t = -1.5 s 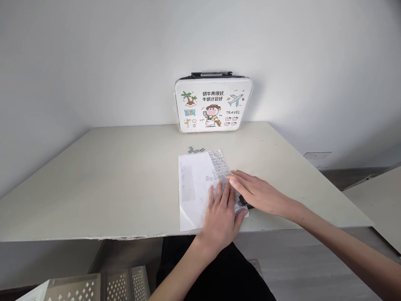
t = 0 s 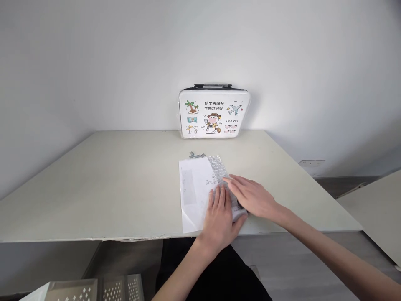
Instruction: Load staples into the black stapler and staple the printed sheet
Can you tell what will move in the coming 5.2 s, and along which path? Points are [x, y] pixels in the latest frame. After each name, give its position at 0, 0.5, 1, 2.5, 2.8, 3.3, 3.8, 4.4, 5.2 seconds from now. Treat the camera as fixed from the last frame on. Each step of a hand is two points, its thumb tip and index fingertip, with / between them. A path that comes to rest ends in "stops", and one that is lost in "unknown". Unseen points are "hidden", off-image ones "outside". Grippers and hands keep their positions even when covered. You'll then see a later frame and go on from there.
black stapler: [262, 200] [258, 204] [279, 201] [282, 191] [234, 190] [214, 188] [214, 188] [208, 202] [208, 181]
printed paper sheet: [205, 191] [206, 190] [216, 197] [273, 170] stops
left hand: [247, 216]/[232, 188] [237, 223]/[228, 191] [199, 234]/[203, 205] [243, 203]/[241, 185] [204, 193]/[205, 185] [184, 188]/[183, 184] [172, 187]/[172, 181] [181, 186]/[190, 183] [193, 194]/[190, 181]
right hand: [232, 186]/[224, 181] [266, 191]/[260, 201] [282, 204]/[283, 198] [282, 193]/[285, 190] [235, 191]/[235, 189] [228, 178]/[220, 182] [224, 182]/[220, 184] [216, 206]/[205, 210] [209, 184]/[210, 180]

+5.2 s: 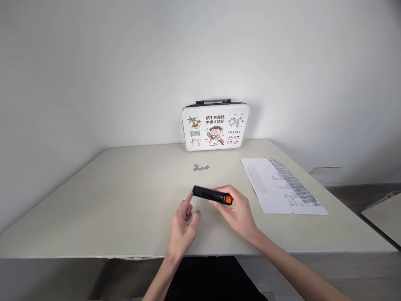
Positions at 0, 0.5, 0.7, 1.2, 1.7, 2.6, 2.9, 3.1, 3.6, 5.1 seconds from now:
black stapler: [212, 196] [186, 172] [186, 173] [188, 171] [188, 171] [188, 171] [188, 171] [188, 171] [188, 171] [194, 177]
strip of staples: hidden [185, 214] [184, 213] hidden hidden [316, 191] stops
left hand: [197, 209]/[195, 196] [182, 201]/[188, 195] [177, 201]/[186, 193] [190, 198]/[200, 195] [184, 207]/[187, 207] [184, 212]/[187, 210] [185, 212]/[187, 211] [186, 212]/[187, 211] [185, 212]/[187, 211] [188, 176]/[186, 173]
right hand: [213, 199]/[214, 195] [188, 175]/[189, 170] [190, 179]/[190, 177] [223, 200]/[222, 201] [317, 191]/[319, 193] [249, 210]/[246, 217] stops

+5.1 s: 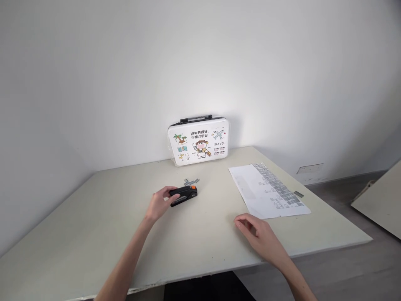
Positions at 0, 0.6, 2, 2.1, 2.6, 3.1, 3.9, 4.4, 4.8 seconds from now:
black stapler: [184, 195] [227, 222] stops
strip of staples: [196, 181] [196, 181] hidden hidden hidden [198, 220] [200, 224] stops
left hand: [179, 194]/[177, 191] [223, 227]/[221, 215] [203, 186]/[206, 187] [203, 189]/[207, 188] [196, 201]/[196, 197] [201, 224]/[199, 213] [204, 230]/[202, 219] [204, 231]/[203, 221] [204, 230]/[204, 222]
right hand: [238, 222]/[237, 229] [245, 212]/[238, 216] [236, 225]/[234, 216] stops

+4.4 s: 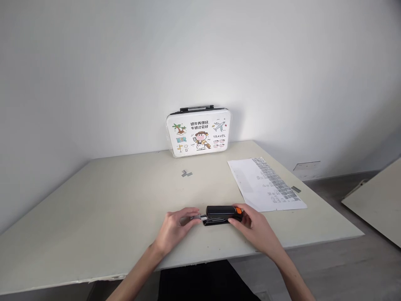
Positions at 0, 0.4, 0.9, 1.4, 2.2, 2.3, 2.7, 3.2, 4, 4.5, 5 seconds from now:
left hand: [200, 221]/[199, 212] [200, 221]/[200, 213] [196, 223]/[198, 217] [207, 224]/[205, 217] [203, 198]/[203, 197] [206, 191]/[207, 192] [231, 191]/[235, 185] [240, 196]/[247, 191] [191, 209]/[196, 207] [201, 224]/[203, 214] [180, 206]/[187, 202]
right hand: [232, 218]/[232, 210] [232, 218]/[231, 210] [232, 217]/[231, 210] [232, 217]/[229, 210] [232, 218]/[230, 210] [232, 218]/[230, 209] [232, 217]/[230, 209] [233, 217]/[230, 209] [238, 206]/[229, 211] [234, 211]/[228, 214] [231, 217]/[225, 209]

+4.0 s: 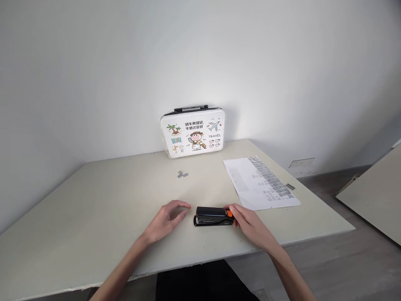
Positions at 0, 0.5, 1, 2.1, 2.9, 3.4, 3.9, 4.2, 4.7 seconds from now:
black stapler: [214, 217] [213, 217] [213, 214] [189, 196] [189, 185] [154, 183] [149, 182] stops
left hand: [186, 212]/[191, 209] [195, 226]/[198, 217] [174, 208]/[181, 205] [174, 206]/[179, 198] [154, 200]/[156, 200] [153, 199]/[155, 199] [142, 199]/[152, 194] [145, 198]/[153, 195] [155, 201]/[158, 204]
right hand: [232, 207]/[224, 212] [228, 212]/[224, 214] [226, 218]/[219, 210] [197, 201]/[199, 194] [194, 188]/[197, 184] [159, 184]/[161, 179] [152, 206]/[153, 203] [173, 181]/[173, 181] [216, 184]/[215, 176]

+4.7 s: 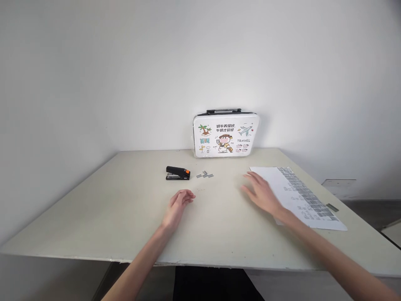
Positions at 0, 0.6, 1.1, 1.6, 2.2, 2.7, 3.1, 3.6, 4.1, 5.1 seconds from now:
printed paper sheet: [293, 196] [232, 233] [174, 224] [170, 223] stops
left hand: [187, 191]/[190, 194] [229, 212]/[229, 199] [174, 200]/[176, 191] [147, 188]/[144, 195] [147, 198]/[137, 200] [147, 198]/[137, 199] [148, 198]/[138, 199] [147, 198]/[138, 199] [148, 199]/[139, 200] [173, 174]/[172, 168]
right hand: [245, 186]/[244, 177] [235, 232]/[223, 217] [280, 205]/[273, 206] [278, 212]/[273, 212] stops

